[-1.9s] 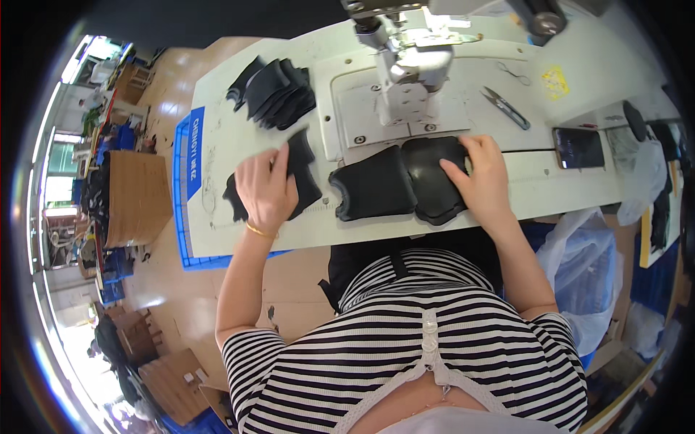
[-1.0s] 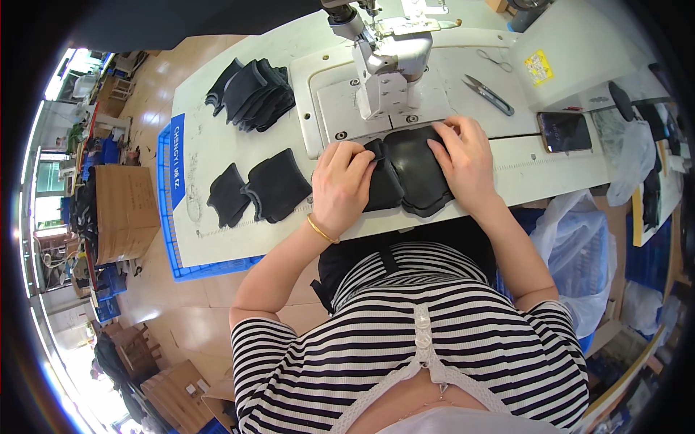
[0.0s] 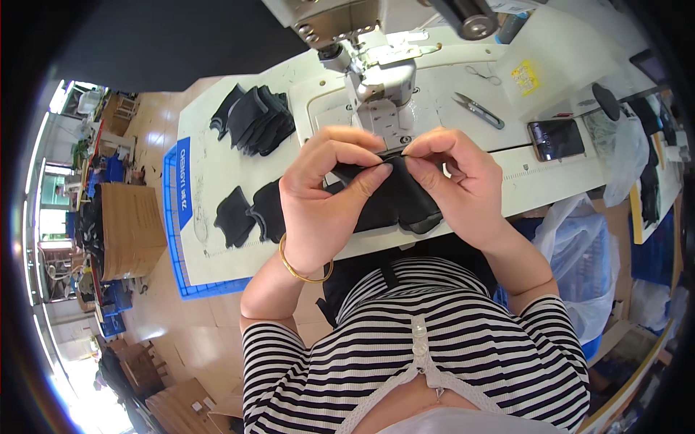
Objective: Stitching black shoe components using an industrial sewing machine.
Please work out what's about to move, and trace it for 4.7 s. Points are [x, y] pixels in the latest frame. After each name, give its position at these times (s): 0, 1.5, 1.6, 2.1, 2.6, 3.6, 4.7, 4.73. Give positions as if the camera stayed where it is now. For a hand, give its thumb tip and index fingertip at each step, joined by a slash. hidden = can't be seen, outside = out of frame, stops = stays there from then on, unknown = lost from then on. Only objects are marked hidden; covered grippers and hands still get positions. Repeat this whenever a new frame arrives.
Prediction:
black shoe component: [389, 190] [408, 166] [411, 165] [382, 147] [363, 111] [364, 115] [372, 89] [367, 79]
left hand: [380, 170]/[373, 163] [359, 147]/[354, 140] [357, 145]/[353, 138] [348, 115]/[346, 105] [346, 81]/[347, 76] [340, 84]/[341, 73] [340, 96]/[326, 66] [353, 113]/[334, 73]
right hand: [409, 166]/[412, 156] [418, 177]/[415, 164] [419, 178]/[416, 167] [407, 163]/[400, 162] [398, 126]/[388, 132] [398, 134]/[389, 137] [376, 110]/[368, 108] [377, 110]/[370, 108]

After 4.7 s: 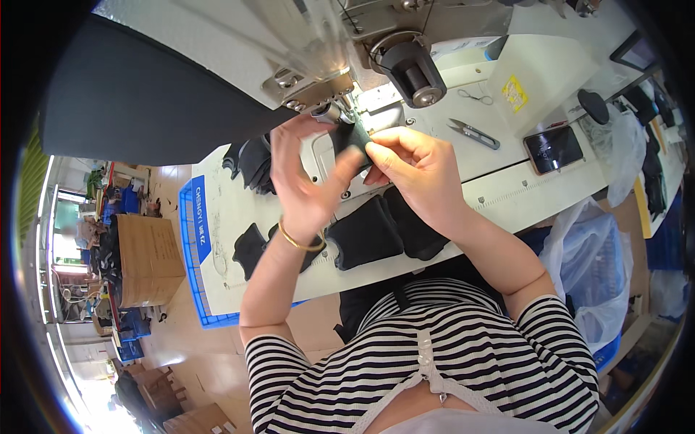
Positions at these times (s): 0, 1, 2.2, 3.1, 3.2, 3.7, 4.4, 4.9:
black shoe component: [349, 142] [343, 142] [344, 131] [338, 130] [337, 131] [329, 137] [281, 243] [281, 243]
left hand: [350, 156]/[329, 121] [358, 174]/[367, 158] [338, 146]/[349, 135] [336, 129]/[338, 120] [336, 129]/[339, 121] [323, 138]/[320, 120] [367, 218]/[357, 201] [371, 219]/[368, 212]
right hand: [371, 152]/[365, 149] [381, 158]/[375, 167] [373, 145]/[365, 158] [369, 169]/[364, 180] [372, 168]/[366, 179] [421, 199]/[429, 174] [424, 201]/[429, 182] [432, 178]/[432, 168]

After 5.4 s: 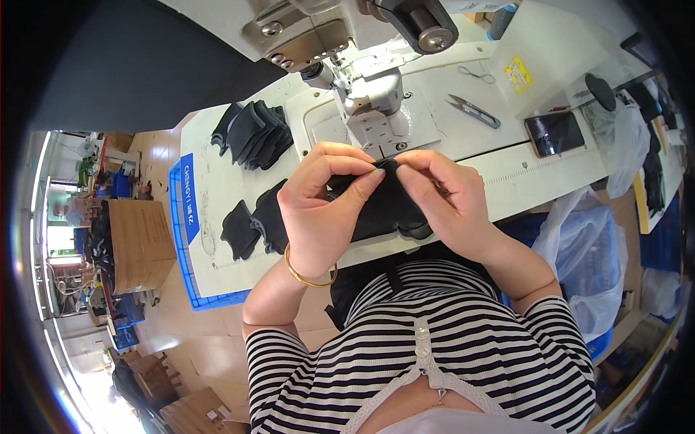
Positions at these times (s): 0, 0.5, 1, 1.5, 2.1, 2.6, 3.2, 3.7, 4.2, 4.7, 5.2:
black shoe component: [384, 199] [386, 198] [362, 172] [340, 143] [343, 137] [339, 138] [336, 127] [329, 119] [340, 115] [334, 102] [334, 99]
left hand: [376, 178]/[369, 171] [378, 173]/[375, 161] [340, 142]/[335, 131] [335, 100]/[337, 92] [334, 97]/[333, 91] [329, 96]/[326, 84] [317, 83]/[318, 64] [310, 76]/[303, 65] [355, 134]/[340, 107] [351, 149]/[360, 125] [346, 140]/[353, 119]
right hand: [401, 178]/[396, 167] [399, 175]/[396, 164] [402, 183]/[399, 172] [390, 143]/[385, 146] [390, 140]/[383, 145] [388, 145]/[380, 148] [378, 133]/[371, 137] [366, 121]/[360, 119] [381, 129]/[372, 122] [380, 130]/[374, 138] [377, 131]/[375, 142]

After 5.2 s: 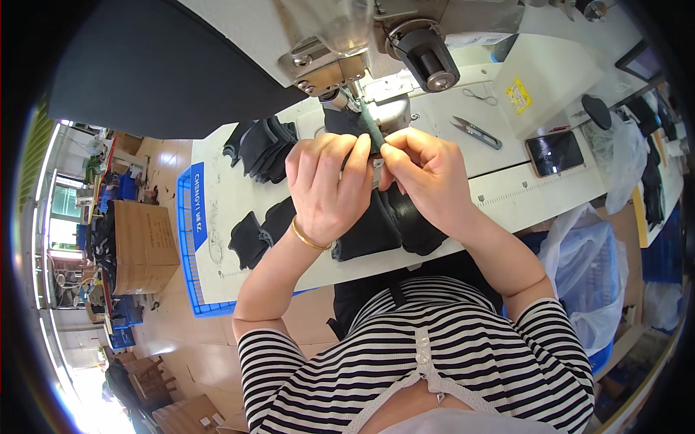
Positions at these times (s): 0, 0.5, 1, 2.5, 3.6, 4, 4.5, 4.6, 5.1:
metal thread snips: [479, 133] [479, 133] [479, 133] [473, 124] [454, 172] [479, 132] stops
black shoe component: [351, 124] [348, 124] [350, 117] [344, 120] [316, 227] [302, 226] [278, 230] stops
black shoe component: [369, 229] [369, 229] [369, 229] [369, 229] [369, 229] [369, 229] [368, 227] [359, 227] [397, 227]
left hand: [356, 159]/[363, 140] [348, 151]/[363, 139] [342, 132]/[355, 124] [336, 123]/[332, 109] [305, 228]/[307, 214] [316, 230]/[301, 203] [364, 211]/[364, 204] [365, 216]/[363, 208] [385, 217]/[377, 209]
right hand: [385, 151]/[383, 161] [382, 144]/[376, 158] [378, 138]/[369, 148] [477, 131]/[479, 122] [439, 185]/[443, 172] [449, 164]/[458, 145] [434, 181]/[436, 171] [441, 173]/[446, 164] [413, 205]/[411, 195]

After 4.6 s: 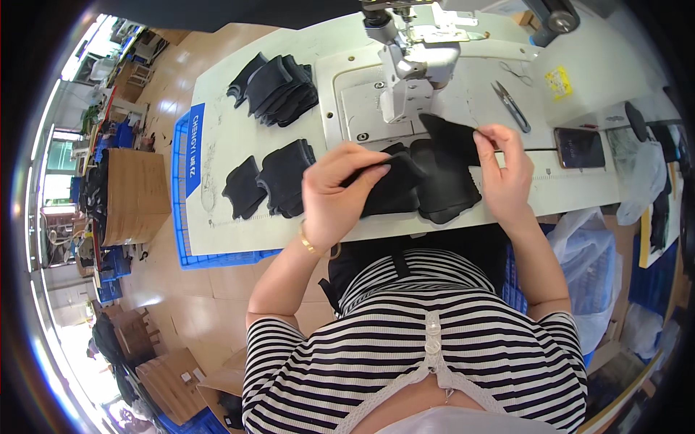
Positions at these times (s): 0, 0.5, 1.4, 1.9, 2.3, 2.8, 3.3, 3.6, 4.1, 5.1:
black shoe component: [387, 181] [437, 185] [423, 159] [402, 126] [397, 104] [396, 104] [391, 99] [393, 101] [389, 99] [369, 82]
left hand: [384, 172]/[384, 162] [412, 174]/[406, 164] [398, 130]/[397, 120] [385, 82]/[387, 75] [381, 56]/[386, 54] [380, 59]/[385, 53] [373, 51]/[373, 47] [374, 55]/[375, 49] [371, 52]/[371, 44] [342, 44]/[336, 27]
right hand: [474, 139]/[480, 131] [447, 167]/[445, 155] [446, 164]/[442, 152] [437, 135]/[432, 133] [437, 102]/[426, 105] [437, 103]/[426, 106] [430, 97]/[422, 100] [434, 111]/[422, 111] [432, 117]/[417, 120] [414, 83]/[400, 85]

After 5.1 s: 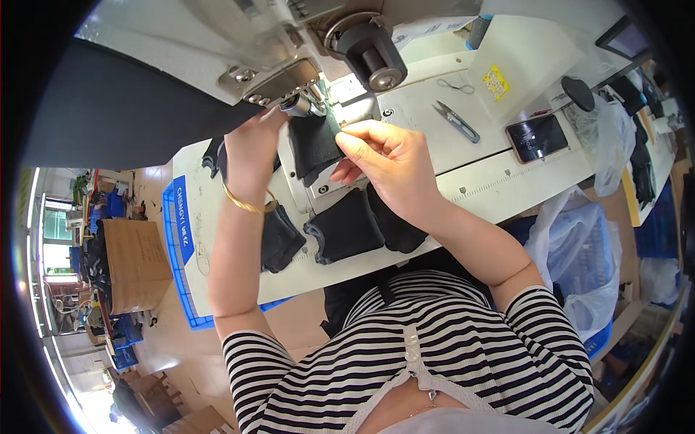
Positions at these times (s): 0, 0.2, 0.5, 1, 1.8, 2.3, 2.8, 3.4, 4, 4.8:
black shoe component: [315, 144] [322, 145] [327, 128] [326, 129] [325, 126] [326, 112] [324, 114] [323, 119] [321, 123] [273, 232]
left hand: [289, 111]/[283, 94] [338, 158]/[312, 127] [331, 157]/[331, 140] [333, 163]/[344, 149] [326, 164]/[333, 141] [315, 140]/[321, 118] [314, 125]/[316, 114] [313, 125]/[311, 115] [248, 191]/[251, 167] [244, 238]/[245, 207]
right hand: [348, 138]/[339, 142] [350, 146]/[342, 143] [361, 148]/[353, 146] [359, 152]/[352, 156] [354, 142]/[348, 155] [353, 141]/[344, 150] [345, 153]/[338, 164] [367, 165]/[363, 169] [404, 196]/[413, 171] [408, 191]/[416, 170]

